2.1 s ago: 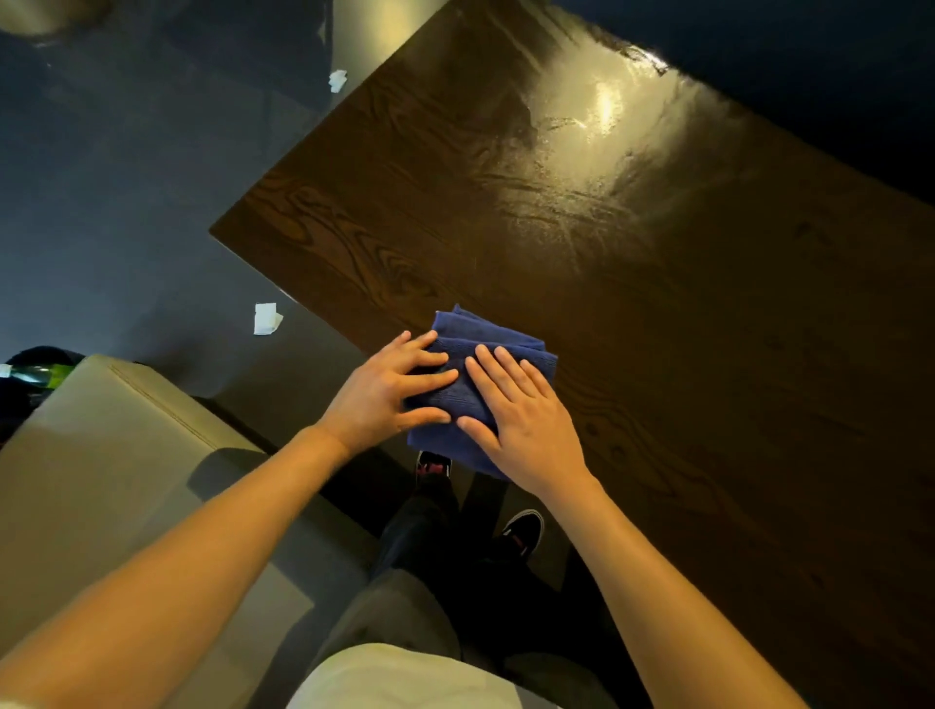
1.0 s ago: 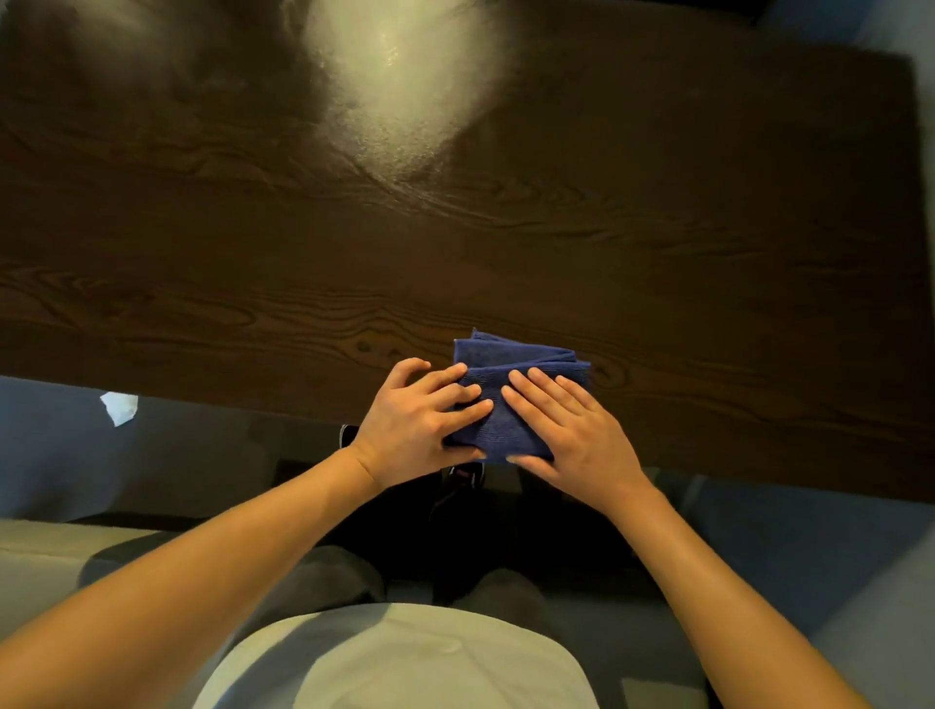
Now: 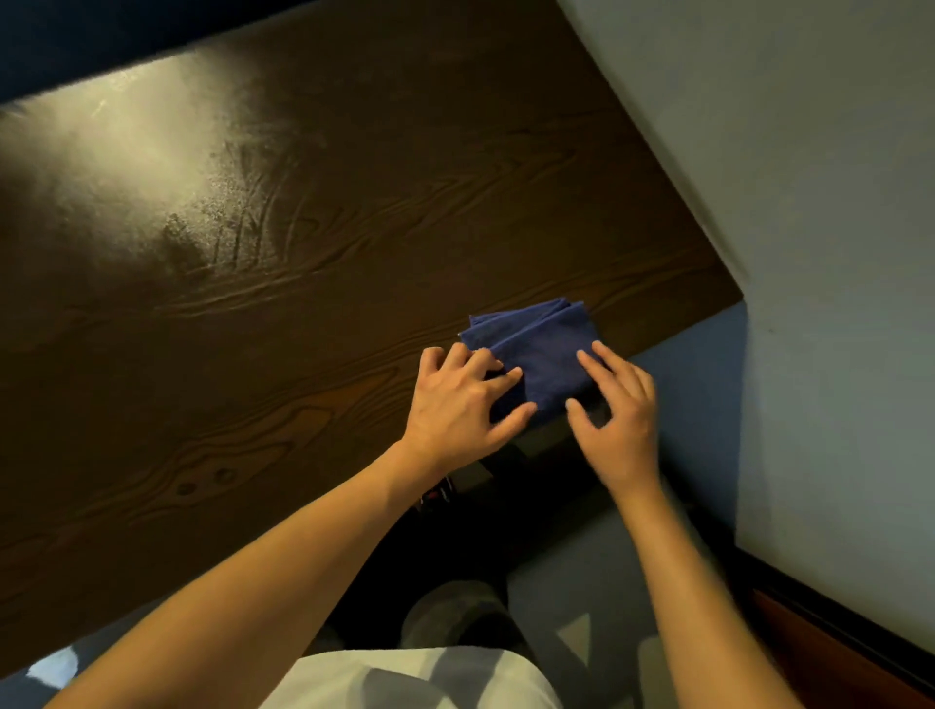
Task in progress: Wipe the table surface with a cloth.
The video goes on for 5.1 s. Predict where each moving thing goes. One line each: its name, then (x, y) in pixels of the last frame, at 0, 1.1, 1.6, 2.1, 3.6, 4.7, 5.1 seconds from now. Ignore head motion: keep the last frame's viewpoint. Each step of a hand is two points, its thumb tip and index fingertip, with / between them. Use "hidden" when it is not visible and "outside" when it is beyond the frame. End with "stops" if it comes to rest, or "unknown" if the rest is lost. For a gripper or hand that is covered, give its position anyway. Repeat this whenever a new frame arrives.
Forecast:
dark blue cloth: (533, 355) (651, 300) (663, 286) (479, 288) outside outside outside
left hand: (533, 402)/(516, 370) (635, 290)/(630, 293) (636, 287)/(628, 289) (448, 314)/(449, 302) outside outside outside
right hand: (574, 399)/(582, 353) (666, 321)/(677, 327) (664, 310)/(704, 307) (482, 296)/(496, 267) outside outside outside

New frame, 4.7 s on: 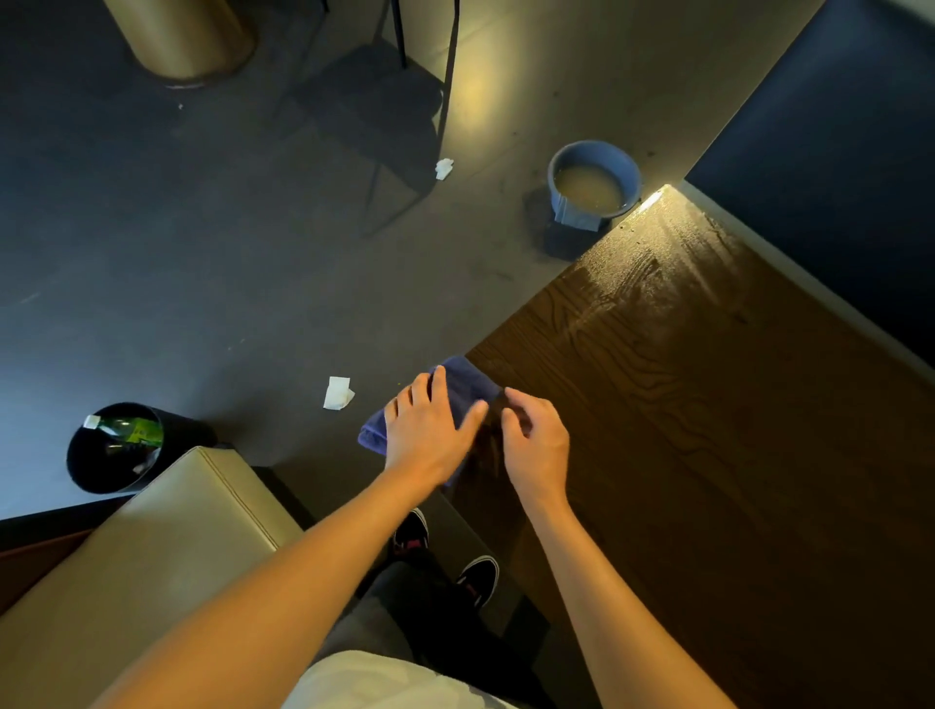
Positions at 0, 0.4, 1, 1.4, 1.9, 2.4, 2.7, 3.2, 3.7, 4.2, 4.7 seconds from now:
dark blue cloth: (438, 409) (450, 391) (518, 336) (565, 299) (594, 273) (628, 235) (649, 212) (696, 230) (773, 292) (855, 356) outside
left hand: (473, 397)/(437, 371) (489, 378)/(452, 360) (534, 320)/(533, 297) (578, 278)/(570, 263) (612, 249)/(601, 240) (648, 218)/(643, 215) (670, 196)/(667, 178) (723, 227)/(719, 235) (801, 293)/(793, 296) (889, 363)/(875, 359) outside
right hand: (509, 409)/(511, 387) (557, 371)/(563, 357) (598, 304)/(605, 300) (596, 309)/(602, 307) (593, 299)/(608, 295) (646, 237)/(660, 241) (663, 231)/(683, 246) (731, 251)/(738, 266) (804, 317)/(815, 340) (857, 394)/(881, 421) (931, 449)/outside

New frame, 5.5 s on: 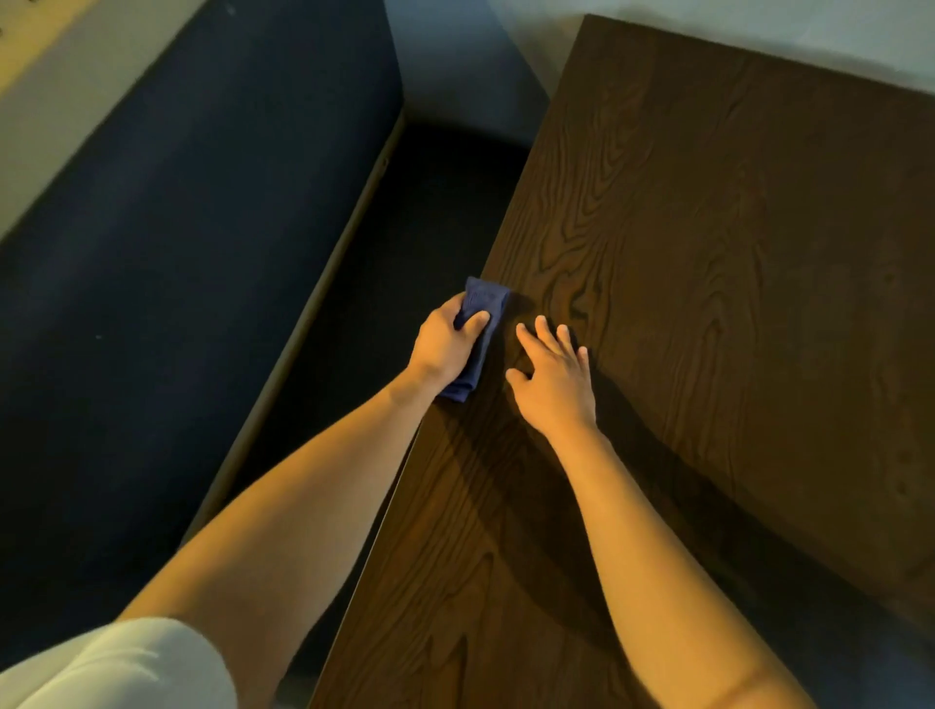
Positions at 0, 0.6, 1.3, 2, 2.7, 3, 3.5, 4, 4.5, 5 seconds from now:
dark blue cloth: (475, 336) (384, 566) outside outside outside outside outside outside outside outside
left hand: (484, 310)/(488, 309) (388, 555)/(399, 551) outside outside outside outside outside outside outside outside
right hand: (515, 366)/(521, 318) (428, 571)/(421, 517) outside outside outside outside outside outside outside outside

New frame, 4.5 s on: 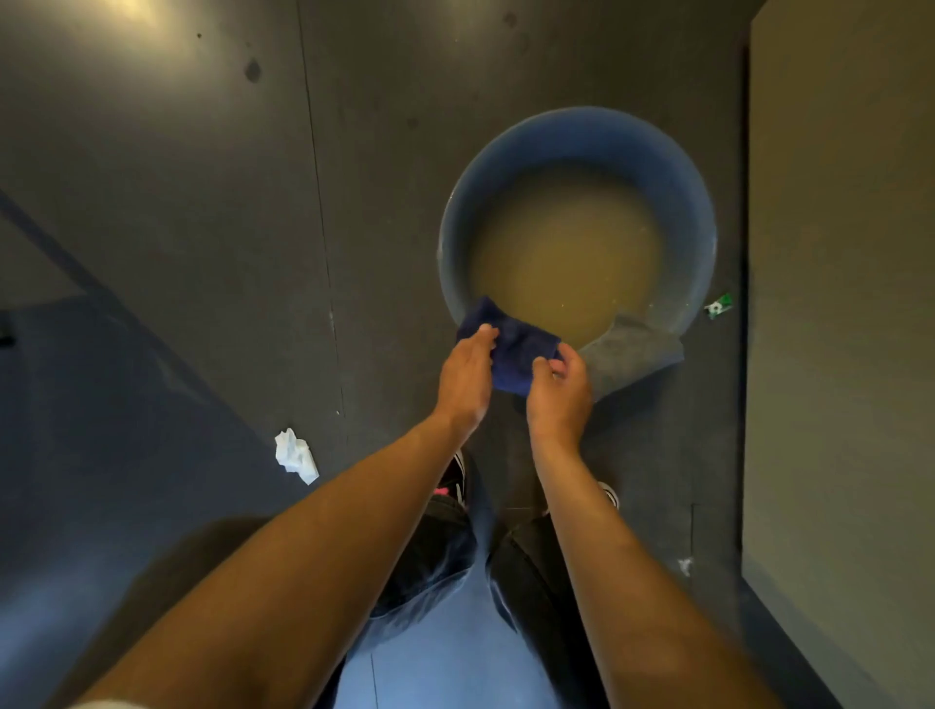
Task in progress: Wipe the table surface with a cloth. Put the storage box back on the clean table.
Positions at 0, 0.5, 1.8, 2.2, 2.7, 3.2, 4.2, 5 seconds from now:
dark blue cloth: (511, 348) (509, 370) stops
left hand: (486, 327)/(507, 336) (419, 266)/(492, 284) unknown
right hand: (539, 366)/(554, 350) (568, 317)/(552, 306) unknown

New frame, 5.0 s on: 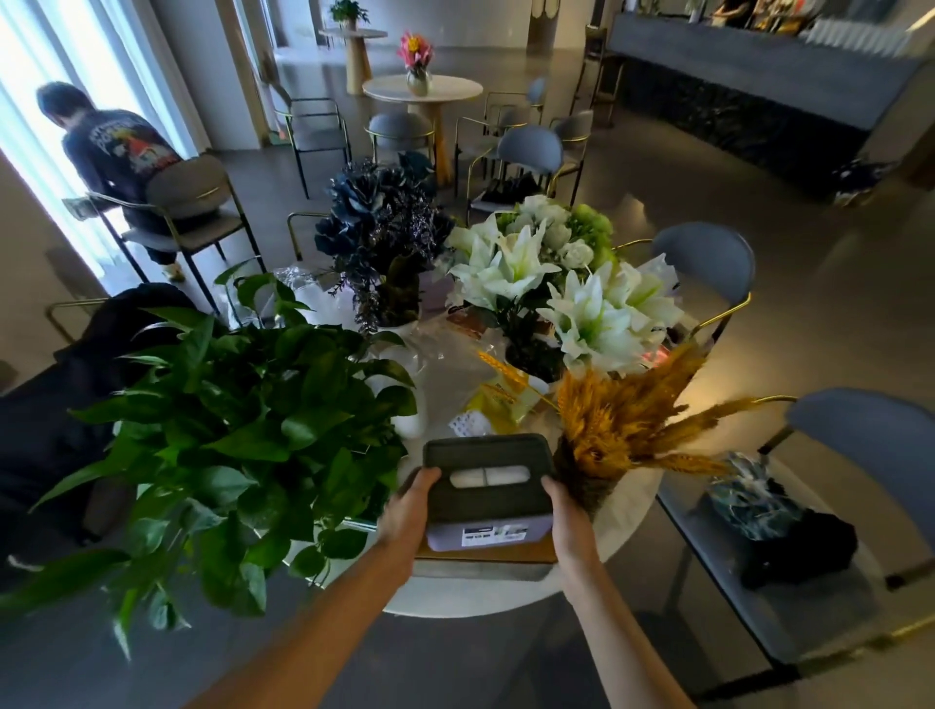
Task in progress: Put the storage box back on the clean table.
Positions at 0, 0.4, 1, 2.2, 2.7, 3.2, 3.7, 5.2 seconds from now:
purple tissue box with green ribbed lid: (488, 488) (530, 571) outside hidden hidden hidden hidden hidden
tissue box with yellow-brown lid: (486, 558) (522, 660) outside hidden hidden hidden hidden hidden
left hand: (430, 469)/(427, 487) (460, 551)/(465, 561) outside unknown
right hand: (542, 476)/(538, 487) (629, 575)/(613, 567) outside unknown

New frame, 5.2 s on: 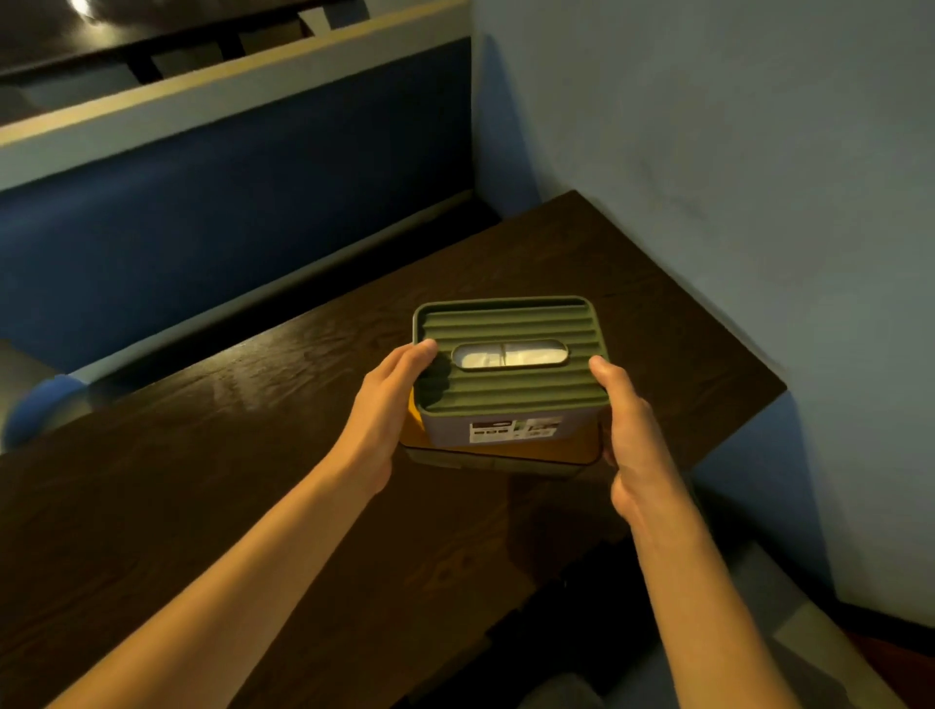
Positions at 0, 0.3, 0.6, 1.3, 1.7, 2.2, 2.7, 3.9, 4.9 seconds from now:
purple tissue box with green ribbed lid: (510, 367) (684, 287) (748, 268) (750, 232) (751, 233) (819, 291) (800, 377) (780, 357) (685, 523)
tissue box with yellow-brown lid: (503, 450) (607, 397) (644, 378) (659, 334) (660, 333) (657, 288) stops
left hand: (426, 342)/(448, 349) (594, 277)/(606, 289) (660, 251)/(651, 267) (686, 213)/(690, 227) (692, 211)/(697, 228) (764, 256)/(728, 272) (747, 377)/(721, 387) (728, 345)/(728, 370) outside/(62, 547)
right hand: (587, 361)/(568, 366) (728, 293)/(700, 301) (779, 290)/(763, 289) (760, 271)/(755, 273) (756, 273)/(751, 274) (855, 314)/(833, 314) (808, 384)/(817, 380) (782, 371)/(790, 375) (150, 495)/(138, 478)

